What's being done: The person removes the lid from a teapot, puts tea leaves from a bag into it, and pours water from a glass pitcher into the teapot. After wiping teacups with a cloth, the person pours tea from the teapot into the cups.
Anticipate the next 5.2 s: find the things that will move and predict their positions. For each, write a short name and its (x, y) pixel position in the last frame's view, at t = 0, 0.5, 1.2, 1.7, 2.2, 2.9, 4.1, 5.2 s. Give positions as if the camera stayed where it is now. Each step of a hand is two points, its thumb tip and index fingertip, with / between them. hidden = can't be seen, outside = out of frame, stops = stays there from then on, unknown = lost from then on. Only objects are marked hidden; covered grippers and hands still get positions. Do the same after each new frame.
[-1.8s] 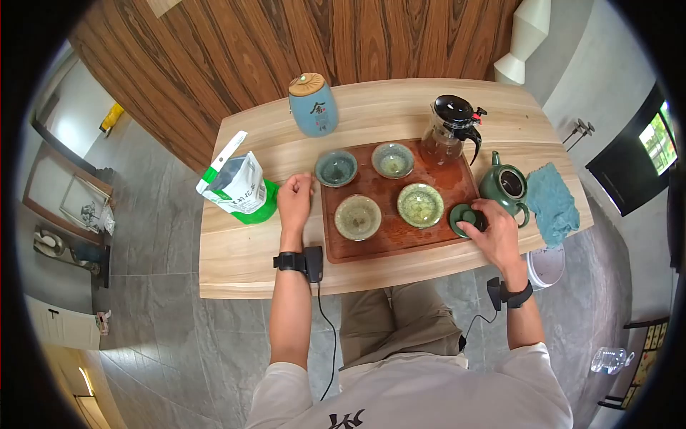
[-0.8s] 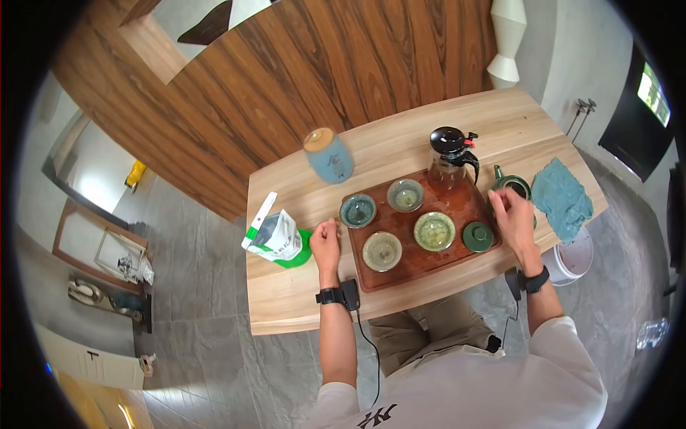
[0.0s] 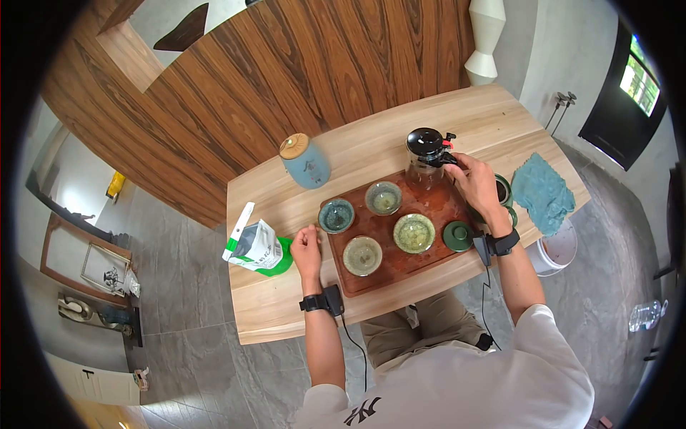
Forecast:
green and white tea bag: (258, 247) (258, 247) (258, 247) (258, 247) (258, 247) (258, 247) (277, 250) (256, 243)
left hand: (313, 225)/(320, 231) (315, 224)/(321, 232) (310, 226)/(318, 230) (313, 226)/(319, 232) (311, 227)/(318, 233) (308, 240)/(310, 245) (298, 245)/(253, 249) (288, 239)/(242, 258)
right hand: (450, 166)/(453, 157) (450, 167)/(455, 157) (452, 166)/(455, 154) (498, 193)/(515, 172) (500, 215)/(515, 192) (288, 242)/(272, 229) (295, 256)/(290, 255) (505, 182)/(499, 175)

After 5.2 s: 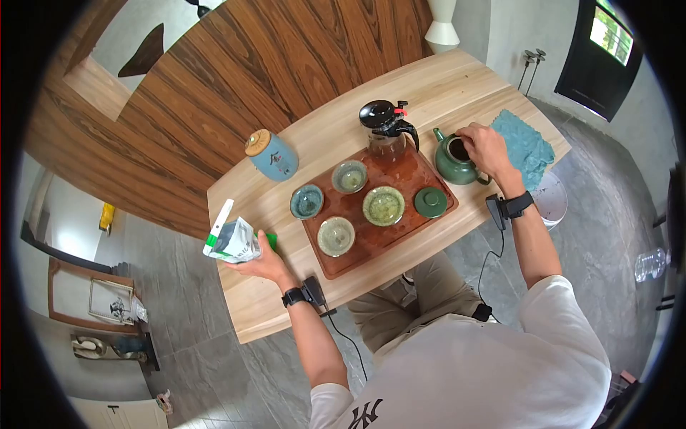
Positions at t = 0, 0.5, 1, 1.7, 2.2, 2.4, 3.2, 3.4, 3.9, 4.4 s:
glass pitcher with black lid: (384, 131) (384, 131) (384, 131) (384, 131) (384, 131) (384, 133) (422, 112) (459, 120) (499, 134) (488, 136)
left hand: (264, 232)/(225, 257) (265, 233)/(226, 259) (261, 257)/(247, 263) (278, 230)/(284, 231) (281, 230)/(287, 232) (282, 231)/(287, 233) (293, 171)/(297, 169) (407, 105)/(409, 88) (477, 115)/(474, 103) (459, 121)/(457, 117)
right hand: (470, 140)/(462, 134) (447, 184)/(442, 176) (428, 181)/(429, 169) (428, 205)/(429, 192) (415, 134)/(423, 123) (403, 127)/(410, 131) (457, 95)/(456, 115) (500, 86)/(485, 111) (503, 101)/(513, 130) (485, 130)/(486, 118)

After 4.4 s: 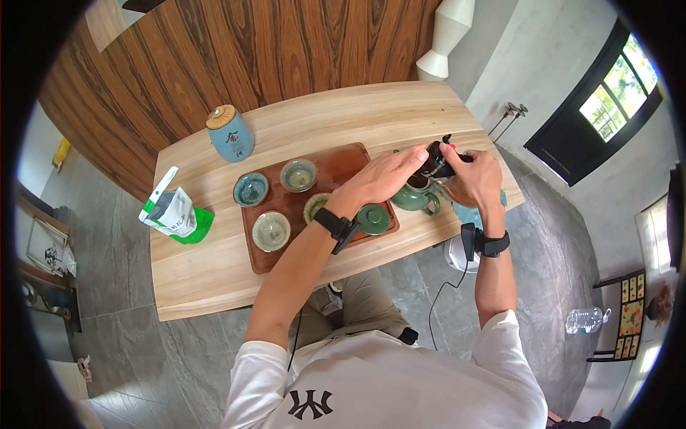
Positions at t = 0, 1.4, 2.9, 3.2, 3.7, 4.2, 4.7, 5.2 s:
glass pitcher with black lid: (447, 172) (456, 162) (339, 139) stops
left hand: (424, 151)/(423, 146) (373, 146)/(382, 145) (220, 209)/(228, 216) stops
right hand: (446, 165)/(450, 154) (491, 146)/(476, 158) (357, 126)/(356, 151) (356, 128)/(361, 154) (356, 128)/(359, 153) (355, 129)/(357, 155) (358, 137)/(370, 142) (372, 220)/(376, 210)

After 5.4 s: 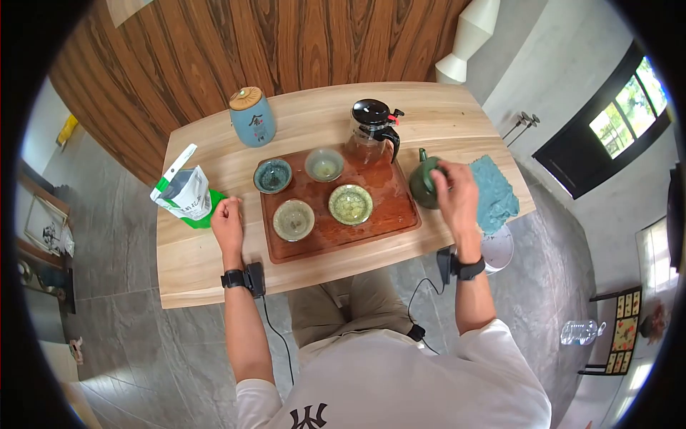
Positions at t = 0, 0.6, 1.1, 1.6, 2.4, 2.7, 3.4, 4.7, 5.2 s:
blue cloth: (494, 194) (494, 194) (485, 190) (492, 211) (258, 256) (265, 243) (274, 229) (326, 227) (347, 209)
left hand: (233, 197)/(241, 203) (236, 197)/(244, 203) (235, 196)/(243, 202) (236, 199)/(241, 205) (303, 248)/(277, 200) (307, 246)/(274, 193) (304, 241)/(274, 189) (353, 228)/(332, 181) (359, 225)/(338, 173)
right hand: (437, 173)/(442, 165) (452, 172)/(457, 164) (491, 199)/(503, 196) (524, 189)/(521, 192) (293, 212)/(292, 196) (297, 212)/(291, 191) (292, 228)/(291, 219) (348, 197)/(356, 186) (347, 216)/(351, 215)

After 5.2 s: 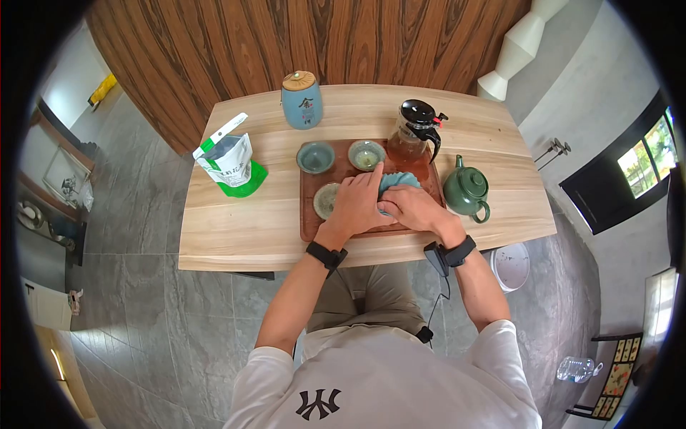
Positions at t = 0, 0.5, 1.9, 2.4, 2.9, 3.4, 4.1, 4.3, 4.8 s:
blue cloth: (398, 187) (411, 190) (312, 157) (353, 138) (358, 153) stops
left hand: (393, 216)/(381, 163) (399, 218)/(383, 164) (325, 174)/(308, 123) (325, 175)/(312, 126) (357, 174)/(354, 126) (367, 176)/(364, 125) (366, 176)/(365, 121) stops
right hand: (384, 204)/(387, 205) (419, 161)/(409, 174) (317, 163)/(321, 163) (346, 126)/(346, 128) (363, 159)/(368, 153) (367, 159)/(367, 155) (371, 152)/(370, 137) (368, 148)/(368, 137) (371, 142)/(371, 139)

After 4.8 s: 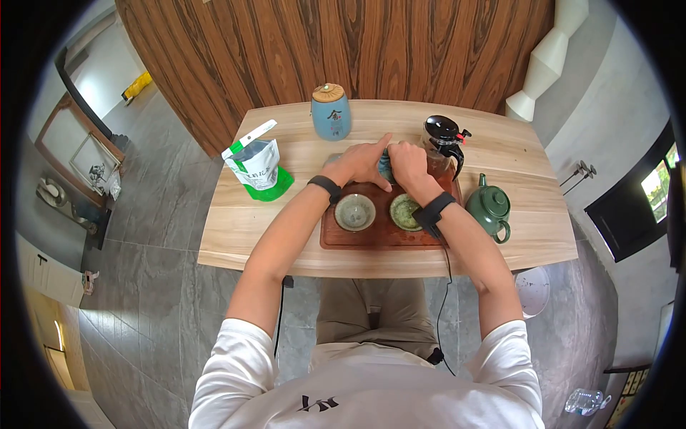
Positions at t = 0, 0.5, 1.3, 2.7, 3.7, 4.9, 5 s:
green ceramic teapot: (489, 209) (489, 209) (489, 209) (489, 209) (486, 209) (487, 208) (475, 204)
blue cloth: (385, 165) (385, 169) (528, 197) (516, 206) stops
yellow-green teacup: (408, 212) (408, 212) (408, 212) (394, 207) (397, 206) (397, 206) hidden
dark teal teacup: (334, 162) (334, 162) (334, 162) (334, 162) (351, 167) (342, 164) (342, 164)
left hand: (388, 190)/(389, 132) (389, 192)/(392, 134) (396, 178)/(391, 146) (364, 230)/(338, 181) (360, 185)/(345, 142) (414, 212)/(419, 195) (426, 217)/(433, 195)
right hand: (396, 156)/(396, 154) (394, 178)/(394, 169) (533, 195)/(538, 190) (386, 222)/(417, 182) (508, 226)/(504, 229) (524, 221)/(519, 239) (517, 215)/(513, 234)

